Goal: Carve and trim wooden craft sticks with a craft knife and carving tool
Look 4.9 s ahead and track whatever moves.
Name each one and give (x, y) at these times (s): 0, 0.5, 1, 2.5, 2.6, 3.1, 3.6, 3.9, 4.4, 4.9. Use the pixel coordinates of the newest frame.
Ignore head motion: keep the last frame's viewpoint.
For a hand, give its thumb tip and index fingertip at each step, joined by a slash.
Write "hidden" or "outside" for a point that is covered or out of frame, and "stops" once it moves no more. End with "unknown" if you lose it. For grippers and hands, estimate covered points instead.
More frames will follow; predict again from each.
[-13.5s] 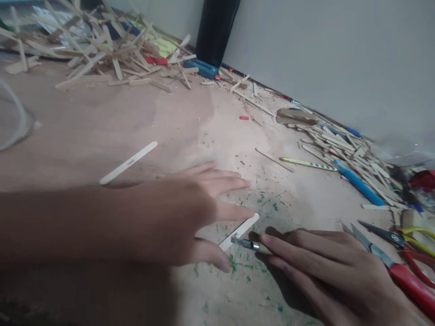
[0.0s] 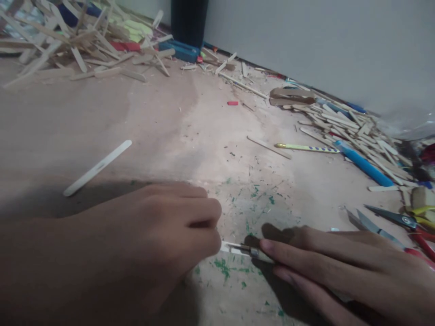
notched wooden craft stick: (232, 248) (225, 246) (229, 243) (231, 242) (231, 242) (230, 240) (229, 240) (228, 237) (227, 238) (231, 244)
wooden-handled carving knife: hidden (260, 255) (269, 260) hidden hidden hidden hidden (256, 253) (264, 258) (268, 283)
left hand: (191, 231)/(192, 267) (204, 236)/(193, 264) (225, 272)/(246, 224) (225, 281)/(244, 222) (230, 273)/(248, 221) (220, 275)/(245, 221) (222, 275)/(243, 219) (219, 275)/(243, 218) (222, 287)/(237, 217) (204, 219)/(202, 245)

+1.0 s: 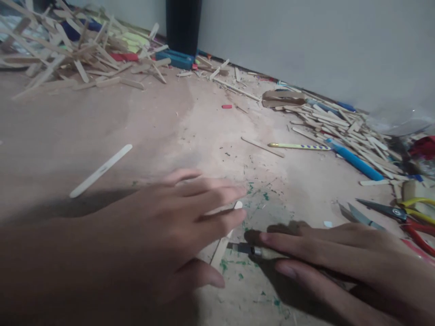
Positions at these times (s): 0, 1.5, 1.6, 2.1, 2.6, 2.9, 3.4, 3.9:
wooden-handled carving knife: (264, 253) hidden hidden hidden hidden (252, 246) (259, 250) (263, 273)
left hand: (222, 264)/(241, 219) (222, 273)/(240, 218) (228, 267)/(244, 217) (219, 269)/(241, 218) (220, 269)/(240, 216) (217, 268)/(239, 214) (220, 279)/(233, 213) (201, 215)/(200, 240)

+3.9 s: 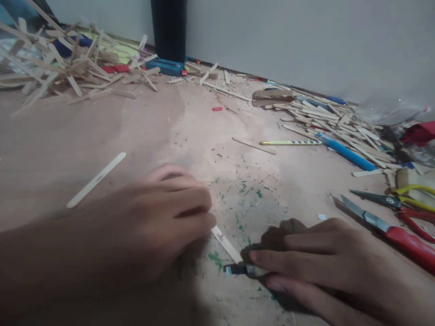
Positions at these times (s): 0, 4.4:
notched wooden craft stick: (222, 238) (236, 250)
left hand: (195, 218)/(197, 242) (188, 254)/(191, 270)

